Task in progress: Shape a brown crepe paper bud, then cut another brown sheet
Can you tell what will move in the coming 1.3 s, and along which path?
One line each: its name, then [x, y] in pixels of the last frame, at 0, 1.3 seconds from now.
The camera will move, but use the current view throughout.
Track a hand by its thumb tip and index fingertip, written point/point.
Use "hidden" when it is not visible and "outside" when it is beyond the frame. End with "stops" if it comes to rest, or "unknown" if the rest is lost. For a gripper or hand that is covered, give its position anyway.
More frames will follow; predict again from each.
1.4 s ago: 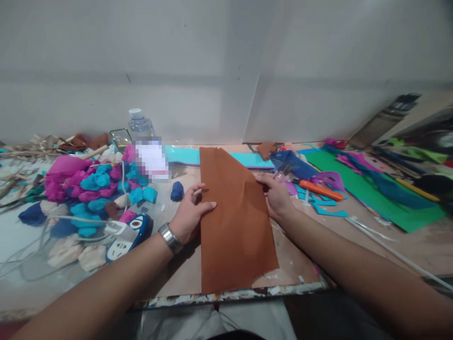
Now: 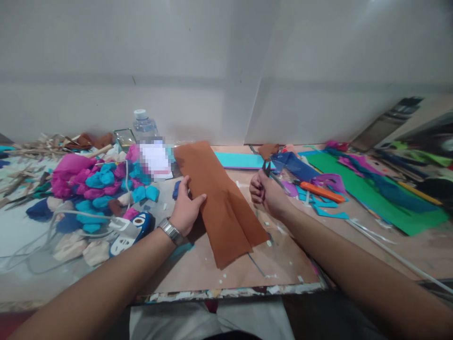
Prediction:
pink-handled scissors: [265, 176] [266, 290]
right hand: [259, 167]/[258, 186] [261, 277]/[255, 304]

